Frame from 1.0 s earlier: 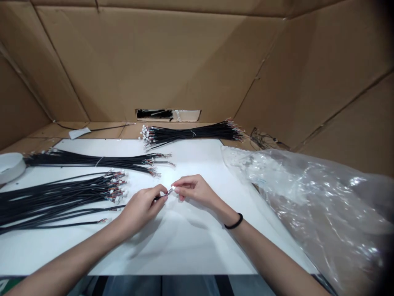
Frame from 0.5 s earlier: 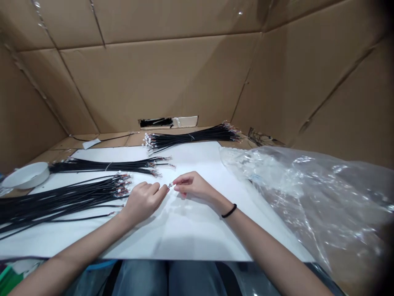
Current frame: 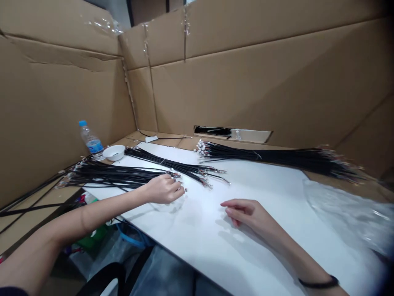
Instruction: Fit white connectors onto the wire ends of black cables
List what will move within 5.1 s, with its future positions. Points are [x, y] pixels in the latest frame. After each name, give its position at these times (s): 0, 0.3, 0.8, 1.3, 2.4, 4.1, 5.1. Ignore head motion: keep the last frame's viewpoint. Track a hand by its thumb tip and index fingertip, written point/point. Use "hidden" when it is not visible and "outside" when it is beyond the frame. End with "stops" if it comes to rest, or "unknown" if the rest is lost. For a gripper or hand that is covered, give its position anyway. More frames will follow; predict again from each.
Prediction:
black cable with white connector: [139, 187] [128, 185] hidden hidden hidden hidden hidden
left hand: [182, 190]/[178, 190] [172, 189]/[167, 189] [167, 195]/[170, 181] [146, 206]/[157, 166] [154, 191]/[161, 164] [169, 154]/[167, 152] [168, 163]/[168, 160]
right hand: [223, 207]/[220, 209] [221, 208]/[218, 211] [221, 207]/[218, 211] [221, 208]/[217, 211] [220, 208]/[218, 212] [181, 151]/[173, 155] [189, 165]/[186, 168]

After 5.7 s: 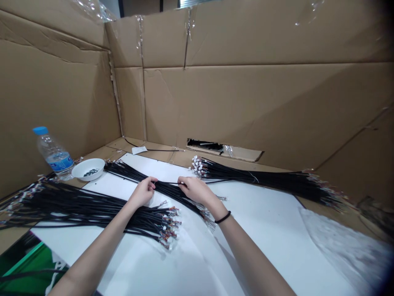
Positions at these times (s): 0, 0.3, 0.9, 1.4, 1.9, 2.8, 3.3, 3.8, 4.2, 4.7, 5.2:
black cable with bare wire ends: [167, 183] hidden hidden hidden [165, 187] [177, 177] [223, 171] [216, 179] [219, 179] [230, 124] [206, 237]
left hand: [158, 184]/[158, 181] [157, 180]/[157, 175] [156, 182]/[156, 172] [157, 180]/[157, 177] [157, 180]/[157, 175] [155, 187]/[155, 168] [156, 183]/[148, 165] [154, 182]/[146, 163] [153, 179]/[148, 166] [159, 183]/[160, 180] [229, 231]/[237, 226]
right hand: [182, 186]/[179, 188] [182, 187]/[180, 191] [182, 190]/[177, 193] [174, 193]/[172, 194] [180, 192]/[175, 191] [213, 181]/[212, 183] [260, 175]/[263, 182] [274, 188]/[273, 194] [286, 187]/[285, 195] [289, 155]/[278, 158] [200, 238]/[204, 237]

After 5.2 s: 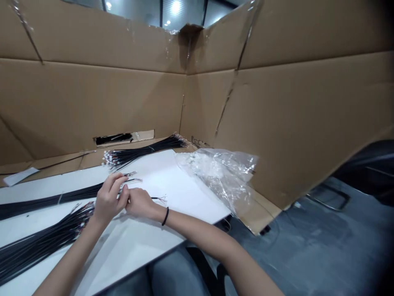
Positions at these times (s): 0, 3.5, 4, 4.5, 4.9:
black cable with bare wire ends: [123, 202] [103, 210] [103, 209] [101, 213] [96, 215]
left hand: [126, 186]/[129, 180] [154, 202]/[160, 196] [150, 200]/[157, 198] [148, 196]/[154, 194] [147, 197]/[151, 193]

